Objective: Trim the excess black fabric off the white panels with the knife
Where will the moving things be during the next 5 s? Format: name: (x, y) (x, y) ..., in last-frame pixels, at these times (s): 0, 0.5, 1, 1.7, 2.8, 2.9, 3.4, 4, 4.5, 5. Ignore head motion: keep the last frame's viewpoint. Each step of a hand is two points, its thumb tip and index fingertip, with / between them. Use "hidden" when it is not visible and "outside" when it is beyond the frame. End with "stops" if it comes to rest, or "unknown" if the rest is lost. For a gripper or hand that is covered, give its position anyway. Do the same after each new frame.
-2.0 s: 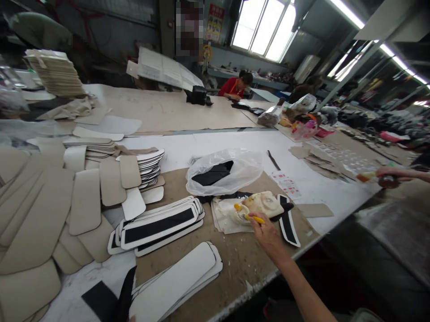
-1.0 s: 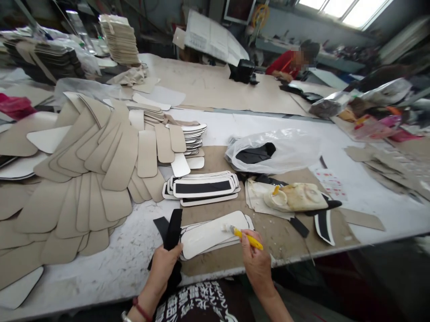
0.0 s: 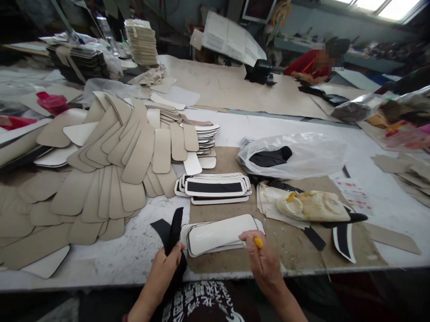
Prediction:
yellow-handled glue brush: (257, 241) (215, 236) (276, 233) (208, 238) (231, 235) (250, 235) (263, 239) (255, 255) (266, 239) (263, 238)
bundle of black fabric strips: (173, 241) (179, 240) (181, 237) (184, 248) (183, 249) (175, 250) (179, 247) (198, 248) (178, 240) (182, 239)
single black fabric strip: hidden hidden hidden hidden (206, 243) (212, 246) (222, 234) (218, 252) (221, 239) (223, 232)
left hand: (183, 242)/(184, 249) (189, 243)/(188, 244) (190, 241)/(188, 244) (200, 255)/(200, 276) (195, 255)/(197, 272) (190, 256)/(190, 271) (200, 255)/(192, 252) (207, 269)/(207, 260) (192, 245)/(182, 253) unknown
right hand: (251, 240)/(244, 238) (223, 229)/(214, 233) (272, 233)/(267, 227) (194, 241)/(200, 249) (224, 231)/(229, 244) (237, 230)/(240, 241) (251, 232)/(251, 241) (241, 249)/(242, 260) (254, 233)/(253, 238) (255, 229)/(254, 229)

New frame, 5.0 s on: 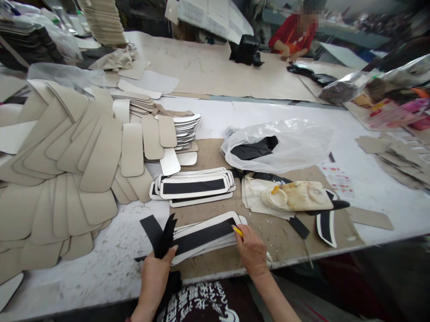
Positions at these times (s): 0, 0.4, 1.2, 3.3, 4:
yellow-handled glue brush: (245, 238) (243, 233) (243, 233) (258, 249) (252, 260)
bundle of black fabric strips: (156, 251) (161, 248) (155, 251) (148, 247) (127, 255)
single black fabric strip: (204, 236) (204, 234) (205, 236) (205, 244) (189, 250)
white rounded panel: (205, 236) (205, 236) (205, 236) (204, 245) (188, 253)
right hand: (236, 229)/(236, 228) (234, 224)/(237, 229) (234, 225)/(237, 229) (241, 234)/(246, 237) (234, 241)/(239, 245)

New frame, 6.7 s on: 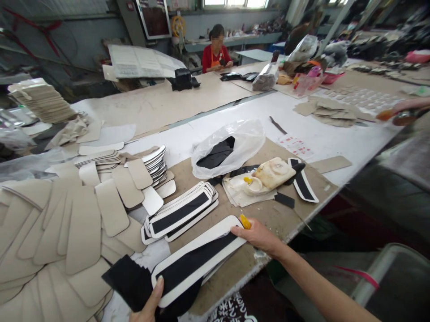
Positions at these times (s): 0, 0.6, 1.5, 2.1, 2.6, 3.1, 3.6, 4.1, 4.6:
yellow-handled glue brush: (250, 231) (250, 239) (248, 242) (236, 231) (214, 201) (214, 194) (203, 210) (208, 215) (211, 199)
bundle of black fabric strips: (134, 288) (136, 296) (140, 294) (145, 283) (129, 239) (137, 231) (145, 224) (150, 227) (151, 224)
single black fabric strip: (198, 259) (197, 263) (199, 263) (200, 245) (177, 213) (180, 213) (184, 234) (192, 232) (191, 232)
white rounded panel: (198, 260) (197, 265) (199, 265) (201, 247) (177, 214) (180, 213) (184, 234) (192, 232) (191, 232)
left hand: (163, 276)/(157, 276) (163, 279)/(154, 274) (165, 284)/(164, 275) (159, 270)/(165, 261) (145, 230)/(149, 236) unknown
right hand: (232, 229)/(236, 233) (232, 232)/(231, 235) (236, 226)/(236, 235) (225, 213)/(224, 217) (202, 190)/(209, 197) (202, 190)/(208, 198) (201, 206)/(194, 204) (200, 213)/(194, 210) (209, 196)/(204, 193)

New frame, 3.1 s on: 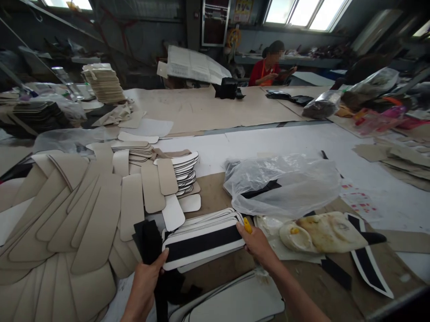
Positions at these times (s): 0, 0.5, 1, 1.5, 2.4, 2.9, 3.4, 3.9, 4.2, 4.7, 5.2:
yellow-handled glue brush: (252, 236) (233, 251) (234, 256) (243, 239) (239, 229) (242, 229) (239, 227) (240, 227) (235, 223) stops
bundle of black fabric strips: (156, 256) (167, 251) (167, 249) (171, 247) (169, 248) (170, 251) (167, 248) (169, 249) stops
single black fabric strip: (204, 243) (212, 289) (216, 281) (216, 281) (215, 278) (217, 278) (214, 270) (216, 270) (221, 270) (220, 267) (220, 264)
white rounded panel: (204, 244) (212, 289) (216, 281) (216, 281) (215, 278) (217, 278) (214, 270) (216, 270) (221, 270) (220, 267) (220, 264)
right hand: (237, 224)/(242, 237) (230, 244)/(222, 237) (224, 249)/(216, 241) (242, 232)/(235, 226) (237, 227)/(234, 227) (236, 228)/(236, 226) (235, 227)/(234, 225) (232, 230)/(235, 225) (227, 230)/(231, 222) (223, 227)/(231, 220) (224, 224)/(231, 220)

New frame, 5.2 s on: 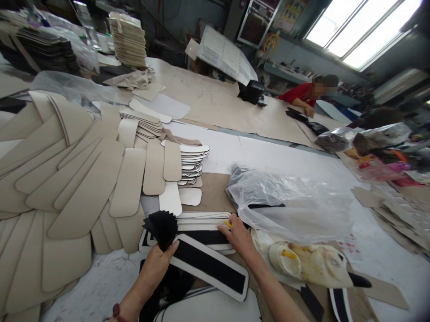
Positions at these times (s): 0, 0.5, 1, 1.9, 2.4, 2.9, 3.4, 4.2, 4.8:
yellow-handled glue brush: (232, 227) (230, 225) (229, 225) (229, 226) (256, 243) outside (274, 304) (249, 245) (262, 259)
bundle of black fabric strips: (163, 235) (163, 234) (164, 235) (163, 236) (152, 249) (131, 266) (107, 287) (139, 239) (125, 262)
single black fabric strip: (208, 266) (207, 266) (206, 267) (207, 266) (215, 285) outside outside stops
white rounded panel: (208, 266) (207, 266) (206, 267) (207, 266) (215, 285) outside outside stops
white panel with black stripe: (198, 236) (198, 236) (198, 236) (198, 236) (198, 236) (198, 236) (198, 236) (192, 238) (191, 259)
left hand: (177, 240)/(178, 237) (177, 240)/(178, 237) (177, 240)/(178, 236) (177, 241)/(177, 238) (172, 252)/(173, 241) unknown
right hand: (221, 226)/(228, 223) (218, 226)/(228, 221) (215, 227)/(227, 221) (216, 229)/(227, 222) (250, 237)/(245, 236) outside (259, 294)/(259, 296) (237, 241)/(240, 248) (247, 253)/(249, 261)

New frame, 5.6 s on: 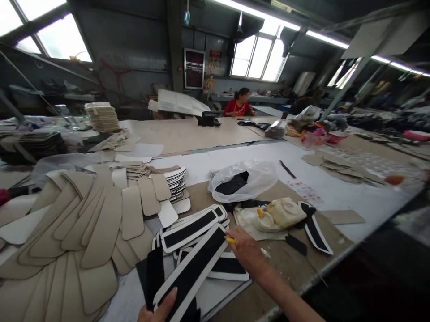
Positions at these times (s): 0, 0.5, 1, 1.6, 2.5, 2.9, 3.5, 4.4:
yellow-handled glue brush: (242, 245) (249, 268) (250, 271) (243, 269) (243, 288) (245, 278) (250, 272) (227, 275)
bundle of black fabric strips: (164, 285) (176, 307) (177, 311) (179, 310) (178, 310) (178, 310) (178, 310) (173, 302)
white panel with black stripe: (193, 271) (210, 301) (212, 300) (213, 298) (214, 295) (213, 296) (213, 299) (207, 302)
right hand: (231, 239)/(225, 235) (241, 265)/(239, 262) (241, 266)/(239, 264) (239, 266)/(238, 267) (230, 280)/(227, 284) (233, 272)/(231, 272) (235, 264)/(240, 268) (215, 268)/(209, 261)

